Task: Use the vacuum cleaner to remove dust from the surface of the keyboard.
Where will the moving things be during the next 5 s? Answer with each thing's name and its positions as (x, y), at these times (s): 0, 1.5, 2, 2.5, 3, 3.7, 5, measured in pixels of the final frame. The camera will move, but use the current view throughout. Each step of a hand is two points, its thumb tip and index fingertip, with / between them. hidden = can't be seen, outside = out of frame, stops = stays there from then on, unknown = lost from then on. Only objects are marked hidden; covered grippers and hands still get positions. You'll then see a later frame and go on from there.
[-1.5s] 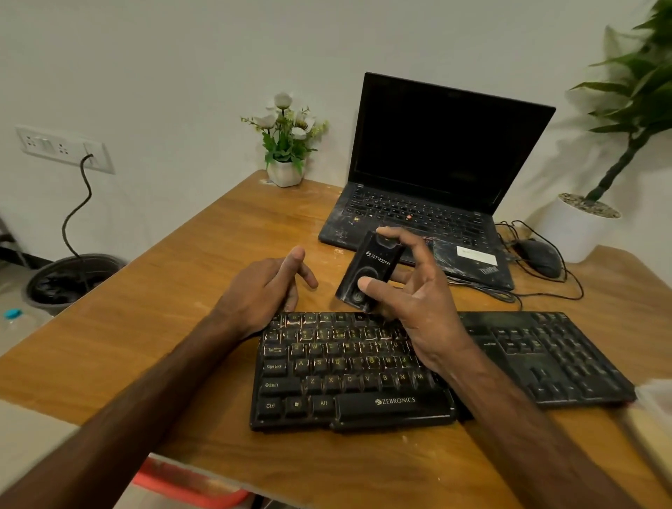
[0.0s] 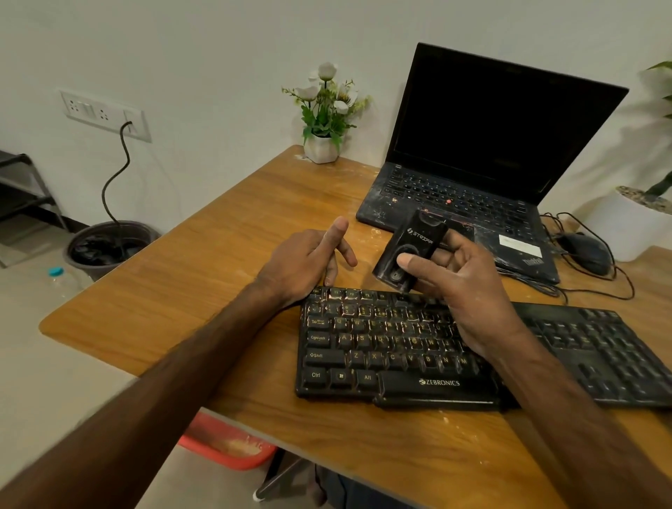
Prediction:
small black handheld vacuum cleaner: (411, 250) (399, 259) (378, 262) (391, 262) (391, 252) (378, 251) (369, 252)
left hand: (340, 216)/(355, 264) (342, 219)/(354, 264) (341, 218)/(352, 271) (343, 217)/(354, 265) (340, 214)/(354, 260) (373, 253)/(375, 243) (325, 200)/(343, 216)
right hand: (403, 262)/(412, 228) (391, 271)/(395, 240) (368, 287)/(373, 233) (380, 284)/(388, 234) (379, 275)/(380, 247) (371, 264)/(368, 246) (357, 277)/(370, 238)

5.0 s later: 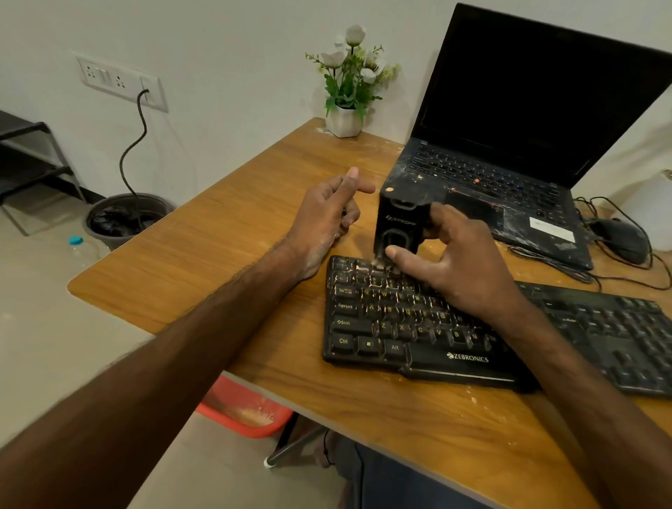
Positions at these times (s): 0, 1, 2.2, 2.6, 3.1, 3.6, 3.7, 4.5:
small black handheld vacuum cleaner: (400, 227) (419, 218) (398, 215) (375, 235) (378, 220) (359, 225) (382, 208) (354, 226)
left hand: (354, 171)/(372, 189) (363, 178)/(381, 204) (348, 201)/(353, 212) (339, 379)/(353, 217) (333, 389)/(350, 212) (339, 385)/(345, 205) (336, 386)/(342, 207) (346, 386)/(344, 207)
right hand: (387, 251)/(400, 213) (402, 244)/(415, 206) (381, 245)/(391, 197) (370, 263)/(369, 211) (369, 246)/(377, 202) (350, 250)/(361, 205) (367, 235)/(379, 189) (345, 254)/(357, 209)

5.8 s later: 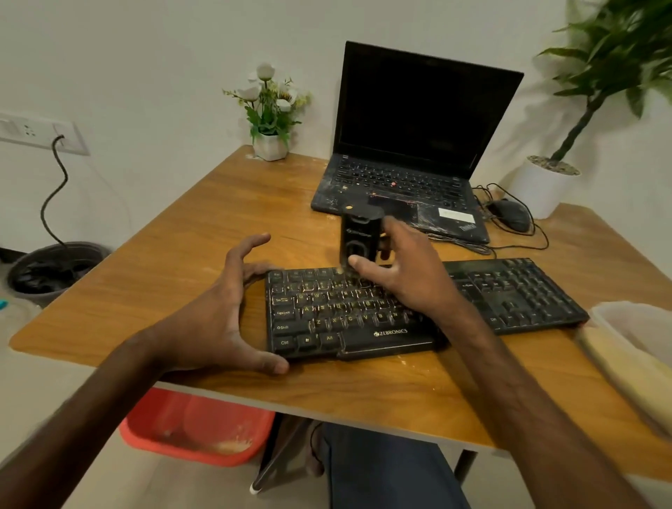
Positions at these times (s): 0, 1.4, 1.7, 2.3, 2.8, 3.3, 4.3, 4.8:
small black handheld vacuum cleaner: (361, 239) (421, 265) (432, 248) (423, 270) (417, 263) (415, 258) (410, 240) (396, 256)
left hand: (280, 372)/(269, 233) (290, 365)/(283, 242) (291, 366)/(282, 250) (292, 364)/(285, 254) (294, 365)/(283, 257) (293, 363)/(283, 258) (299, 363)/(288, 256) (299, 365)/(287, 258)
right hand: (348, 260)/(362, 224) (411, 290)/(418, 249) (419, 272)/(432, 240) (413, 299)/(421, 261) (408, 289)/(414, 250) (404, 282)/(412, 246) (398, 261)/(411, 232) (389, 274)/(401, 246)

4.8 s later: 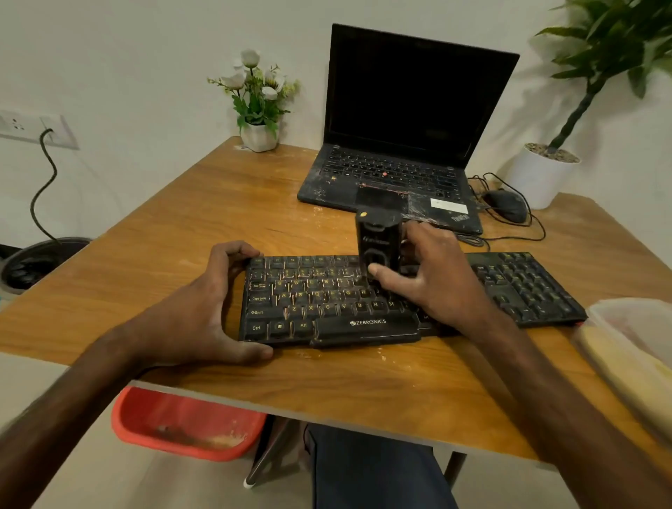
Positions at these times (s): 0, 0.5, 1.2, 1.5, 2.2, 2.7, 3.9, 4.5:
small black handheld vacuum cleaner: (379, 247) (379, 260) (381, 233) (380, 225) (362, 239) (371, 231) (374, 240) (373, 248)
left hand: (269, 361)/(261, 250) (271, 359)/(261, 249) (269, 360)/(264, 245) (271, 260)/(268, 212) (286, 199)/(289, 249) stops
right hand: (370, 266)/(386, 237) (369, 286)/(380, 249) (370, 258)/(376, 211) (370, 249)/(386, 203) (351, 263)/(369, 216) (357, 254)/(380, 205) (361, 260)/(381, 212) (363, 268)/(380, 216)

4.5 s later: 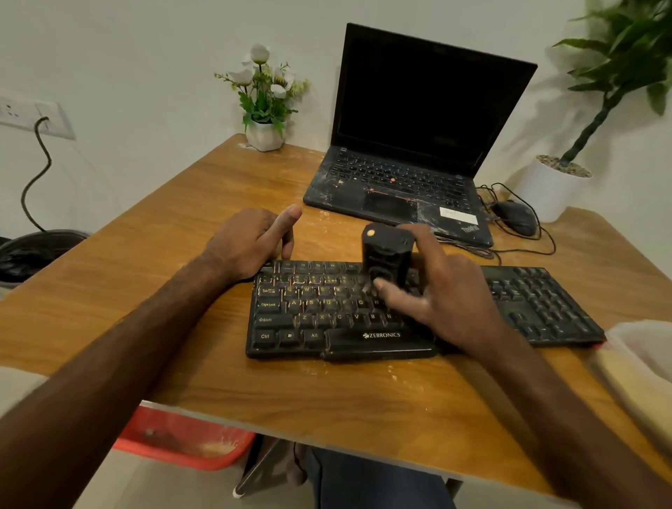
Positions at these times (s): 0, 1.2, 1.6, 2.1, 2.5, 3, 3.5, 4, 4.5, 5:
small black handheld vacuum cleaner: (386, 259) (437, 247) (366, 242) (372, 235) (352, 240) (359, 238) (371, 244) (331, 261) (305, 281) (321, 243)
right hand: (375, 280)/(395, 226) (417, 270)/(446, 224) (350, 262)/(372, 210) (355, 254)/(381, 208) (335, 260)/(358, 211) (341, 259)/(368, 209) (350, 272)/(378, 221) (313, 288)/(337, 231) (292, 309)/(309, 248) (310, 266)/(327, 209)

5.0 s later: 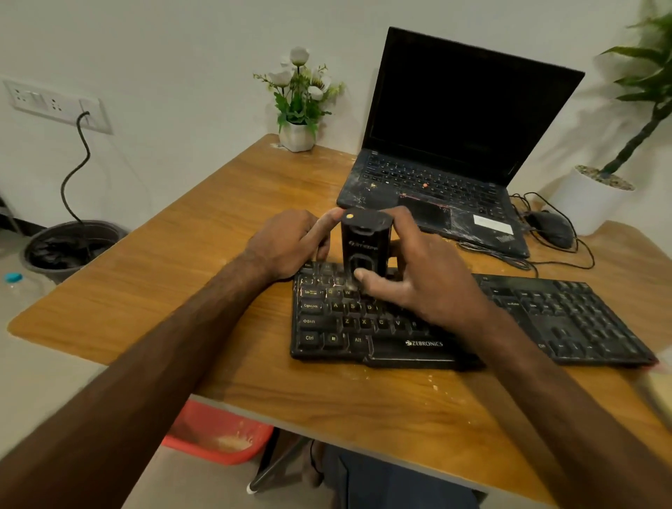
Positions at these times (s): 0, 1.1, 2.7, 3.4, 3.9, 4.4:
small black handheld vacuum cleaner: (365, 248) (371, 249) (385, 246) (349, 249) (316, 273) (328, 229)
right hand: (354, 270)/(372, 213) (358, 274)/(377, 218) (367, 268)/(391, 216) (333, 275)/(351, 216) (309, 297)/(317, 232) (314, 251)/(332, 200)

